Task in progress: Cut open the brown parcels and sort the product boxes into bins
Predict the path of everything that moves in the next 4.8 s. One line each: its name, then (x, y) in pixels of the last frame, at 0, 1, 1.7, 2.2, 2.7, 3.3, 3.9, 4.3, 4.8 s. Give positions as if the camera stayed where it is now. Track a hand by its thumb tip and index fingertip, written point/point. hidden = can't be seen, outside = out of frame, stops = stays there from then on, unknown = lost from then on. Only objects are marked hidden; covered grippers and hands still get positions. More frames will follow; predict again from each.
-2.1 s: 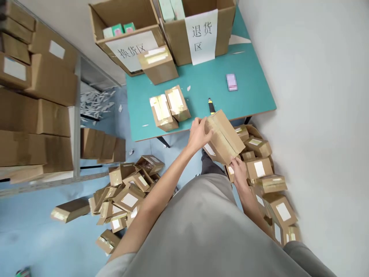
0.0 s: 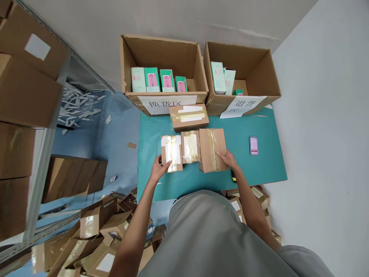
wide brown taped parcel: (213, 150) (217, 151) (217, 151) (215, 142) (215, 127) (213, 122) stops
small parcel with large white label: (172, 153) (173, 152) (173, 152) (172, 160) (174, 140) (174, 122) stops
small parcel with narrow white label: (190, 147) (198, 141) (198, 141) (190, 127) (191, 123) (192, 120) stops
long brown parcel with white labels: (189, 118) (184, 113) (187, 151) (186, 146) (188, 123) (196, 152) (195, 176) (195, 173) (193, 181)
left hand: (172, 159)/(163, 152) (168, 120)/(160, 110) (153, 154)/(154, 150) (164, 150)/(164, 147) (164, 129)/(165, 129) (168, 165)/(170, 159) (180, 184)/(177, 179) (179, 186)/(178, 183) (176, 185)/(172, 179)

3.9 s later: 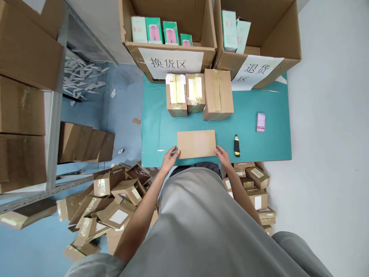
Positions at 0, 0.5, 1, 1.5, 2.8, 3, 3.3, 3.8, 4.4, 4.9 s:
left hand: (180, 150)/(179, 147) (179, 151)/(179, 150) (177, 148)/(173, 145) (178, 158)/(177, 151) (173, 154)/(173, 153) (170, 148)/(172, 150) (169, 150)/(171, 151) (177, 161)/(176, 153) (169, 148)/(172, 148) (172, 156)/(172, 153)
right hand: (215, 148)/(213, 144) (214, 154)/(212, 152) (215, 146)/(213, 143) (207, 157)/(208, 149) (209, 152)/(209, 148) (213, 145)/(212, 141) (210, 148)/(208, 147) (203, 156)/(204, 148) (207, 149)/(204, 148) (205, 157)/(205, 155)

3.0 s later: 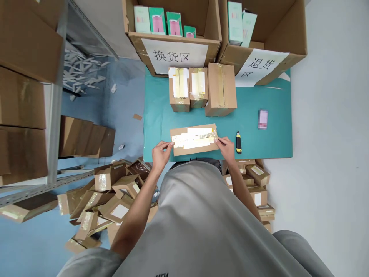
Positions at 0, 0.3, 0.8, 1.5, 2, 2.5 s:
left hand: (173, 143)/(174, 144) (171, 145)/(173, 146) (179, 156)/(177, 148) (171, 142)/(173, 143) (174, 151)/(174, 149) (170, 142)/(171, 143)
right hand: (215, 140)/(214, 137) (212, 143)/(210, 143) (205, 152)/(206, 144) (209, 144)/(206, 144) (207, 152)/(206, 151) (210, 142)/(208, 143)

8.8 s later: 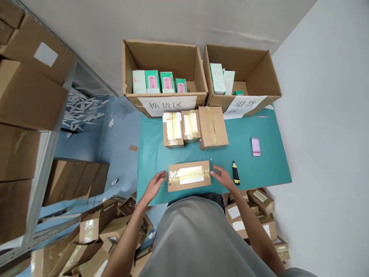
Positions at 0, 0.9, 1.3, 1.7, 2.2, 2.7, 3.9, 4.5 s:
wide brown taped parcel: (213, 127) (226, 127) stops
small parcel with large white label: (173, 129) (186, 127) stops
small parcel with narrow white label: (191, 125) (203, 123) stops
long brown parcel with white labels: (189, 175) (189, 175) (189, 175) (193, 175) (203, 179) (202, 179) (203, 178) (211, 176)
black and yellow utility knife: (235, 172) (235, 172) (235, 172) (233, 172) (232, 174) (196, 180) hidden (237, 167)
left hand: (166, 176)/(167, 170) (187, 137)/(183, 132) (180, 147)/(174, 143) (185, 176)/(172, 162) (198, 189)/(186, 166) (193, 186)/(190, 169) (194, 184)/(189, 168) (198, 176)/(190, 168)
right hand: (213, 170)/(213, 164) (234, 139)/(236, 134) (231, 154)/(239, 152) (229, 172)/(232, 169) (230, 175)/(228, 175) (196, 182)/(200, 178) unknown

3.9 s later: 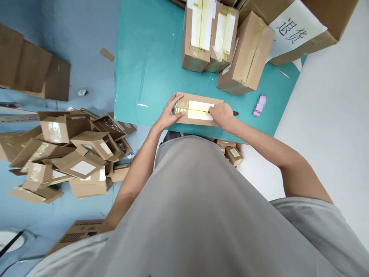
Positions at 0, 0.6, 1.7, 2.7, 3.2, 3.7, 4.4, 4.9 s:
long brown parcel with white labels: (198, 110) (207, 112) (198, 107) (228, 112) (228, 112) (228, 115) (226, 114) (235, 121)
black and yellow utility knife: hidden (240, 116) (232, 120) (227, 127) (224, 128) (223, 131) (248, 126) (252, 130)
left hand: (187, 113)/(183, 96) (193, 106)/(184, 96) (172, 101)/(164, 95) (210, 105)/(208, 102) (211, 106)/(209, 103) (211, 109)/(209, 106) (207, 107)/(204, 105) (231, 117)/(230, 111)

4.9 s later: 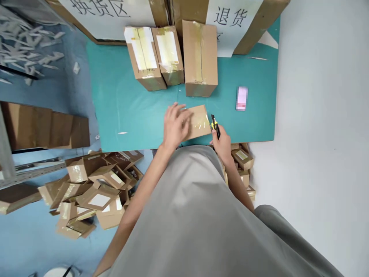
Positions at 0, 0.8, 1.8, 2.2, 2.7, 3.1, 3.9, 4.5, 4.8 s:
long brown parcel with white labels: (194, 123) (189, 124) (192, 123) (191, 126) (170, 131) (182, 128) (187, 125) stops
black and yellow utility knife: (216, 127) (210, 126) (213, 130) (213, 139) (205, 130) (211, 124) (177, 129) (175, 128) (174, 127)
left hand: (191, 120)/(191, 114) (205, 128)/(207, 123) (204, 128)/(207, 124) (202, 129)/(204, 123) (153, 138)/(156, 127) (163, 135)/(159, 127) (172, 132)/(169, 122) stops
right hand: (214, 130)/(213, 125) (210, 132)/(214, 121) (215, 137)/(216, 132) (215, 142)/(216, 136) (199, 127)/(200, 130) (206, 123)/(207, 129) (179, 131)/(175, 124) (178, 130)/(173, 123) (180, 129)/(173, 123)

